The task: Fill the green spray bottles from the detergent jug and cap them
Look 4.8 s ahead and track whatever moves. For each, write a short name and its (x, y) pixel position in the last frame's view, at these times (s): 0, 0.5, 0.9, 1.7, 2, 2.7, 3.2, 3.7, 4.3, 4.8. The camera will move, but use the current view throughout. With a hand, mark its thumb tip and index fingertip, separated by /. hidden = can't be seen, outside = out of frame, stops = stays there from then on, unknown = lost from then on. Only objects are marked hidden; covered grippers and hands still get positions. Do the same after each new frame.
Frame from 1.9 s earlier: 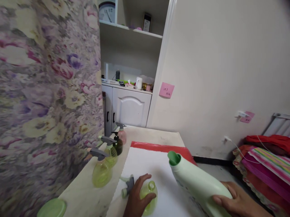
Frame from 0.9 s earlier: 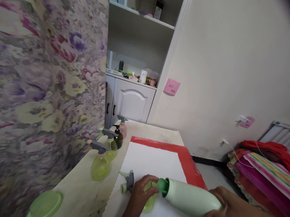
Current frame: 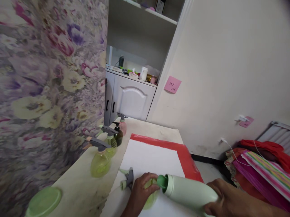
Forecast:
right hand: (209, 209)/(210, 209) (209, 210)/(209, 206) (209, 210)/(211, 208) (209, 209)/(210, 205) (209, 210)/(208, 203) (209, 209)/(208, 201) (210, 211)/(210, 206) (210, 210)/(209, 203) stops

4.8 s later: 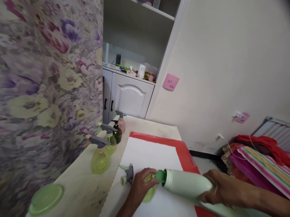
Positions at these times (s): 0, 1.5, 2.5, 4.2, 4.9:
pale green detergent jug: (191, 187) (191, 187) (192, 188) (155, 143) (156, 142)
translucent green bottle: (149, 188) (149, 188) (149, 188) (148, 180) (147, 187)
left hand: (158, 180)/(158, 175) (158, 181)/(158, 176) (158, 180)/(158, 175) (153, 185)/(154, 173) (122, 187)/(126, 176)
right hand: (206, 199)/(204, 193) (205, 198)/(206, 196) (203, 199)/(204, 193) (170, 148)/(169, 149) (147, 203)/(152, 173)

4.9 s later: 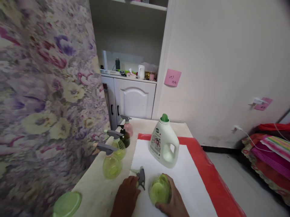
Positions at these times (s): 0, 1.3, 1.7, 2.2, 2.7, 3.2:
translucent green bottle: (160, 190) (167, 194) (167, 194) (168, 196) (166, 200) (169, 199)
gray spray head with green trigger: (140, 178) (150, 156) (161, 164) (168, 174) stops
left hand: (135, 190)/(139, 179) (161, 164)/(153, 151) (169, 171)/(163, 163) (173, 184)/(168, 174) (178, 187)/(172, 179) (180, 187)/(170, 177)
right hand: (161, 206)/(164, 175) (167, 214)/(170, 180) (167, 214)/(170, 180) (169, 213)/(169, 181) (166, 214)/(166, 182) (168, 215)/(168, 180)

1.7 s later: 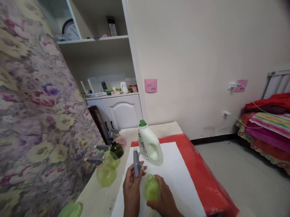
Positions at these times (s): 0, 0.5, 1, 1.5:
translucent green bottle: (152, 189) (153, 191) (154, 195) (154, 193)
gray spray head with green trigger: (137, 164) (147, 172) (145, 172) (142, 172)
left hand: (141, 168)/(138, 163) (150, 178)/(148, 171) (151, 179)/(150, 174) (149, 178)/(146, 173)

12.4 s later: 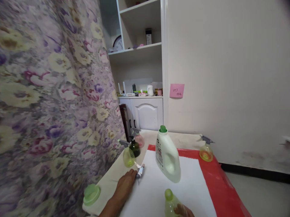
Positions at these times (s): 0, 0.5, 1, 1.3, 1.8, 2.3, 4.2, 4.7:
pale green detergent jug: (167, 155) (167, 155) (167, 155) (167, 155) (167, 155) (167, 155) (183, 200) (183, 201)
translucent green bottle: hidden hidden (154, 196) (153, 196) (155, 194) (158, 193) (146, 194) (146, 193)
left hand: (136, 177)/(139, 177) (131, 185)/(136, 176) (135, 188)/(138, 179) (140, 194)/(142, 183) (154, 201)/(154, 181) (153, 189)/(157, 182) (156, 187)/(158, 183) (156, 187)/(159, 183)

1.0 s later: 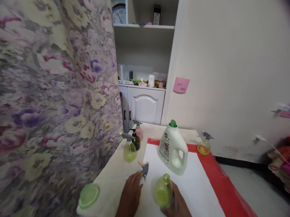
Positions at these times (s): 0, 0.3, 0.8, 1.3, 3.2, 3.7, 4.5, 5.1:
pale green detergent jug: (173, 149) (173, 149) (172, 149) (173, 149) (209, 195) stops
left hand: (141, 184)/(143, 174) (149, 190)/(149, 178) (163, 195)/(160, 175) (159, 184)/(160, 175) (172, 182)/(173, 178) stops
right hand: (167, 211)/(168, 179) (177, 197)/(178, 177) (180, 153)/(181, 151) (178, 146)/(183, 154) (220, 199)/(226, 207) (220, 198)/(232, 211) (220, 196)/(229, 204) (221, 197)/(232, 204)

